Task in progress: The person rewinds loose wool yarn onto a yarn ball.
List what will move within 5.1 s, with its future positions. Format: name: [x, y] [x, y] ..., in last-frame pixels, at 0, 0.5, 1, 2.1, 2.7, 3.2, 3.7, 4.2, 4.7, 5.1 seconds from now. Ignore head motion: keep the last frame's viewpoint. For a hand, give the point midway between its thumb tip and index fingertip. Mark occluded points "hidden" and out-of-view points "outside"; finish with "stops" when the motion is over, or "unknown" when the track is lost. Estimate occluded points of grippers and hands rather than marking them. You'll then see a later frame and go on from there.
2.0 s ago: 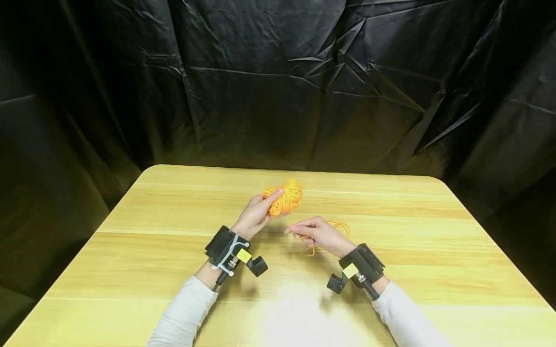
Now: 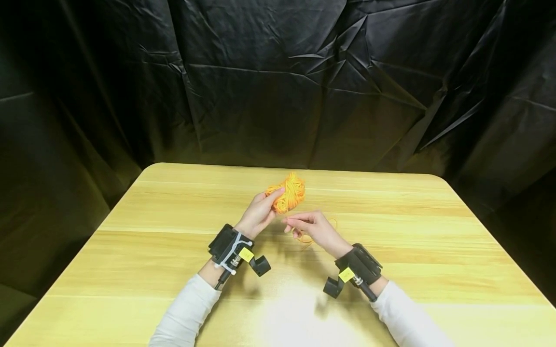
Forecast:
orange yarn ball: [287, 195] [293, 206] [295, 212] [291, 210] [293, 204] [293, 200] [292, 205] [297, 215] [299, 216] [289, 199]
left hand: [279, 190] [285, 200] [287, 208] [288, 207] [287, 204] [286, 194] [286, 200] [292, 209] [293, 210] [282, 194]
right hand: [280, 222] [296, 216] [305, 201] [300, 195] [293, 207] [291, 222] [288, 232] [302, 205] [293, 196] [288, 209]

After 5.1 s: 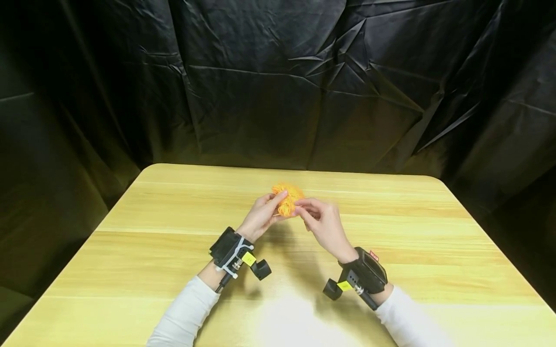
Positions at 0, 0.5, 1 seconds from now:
orange yarn ball: [288, 200] [284, 193] [294, 210]
right hand: [288, 209] [288, 224] [299, 214]

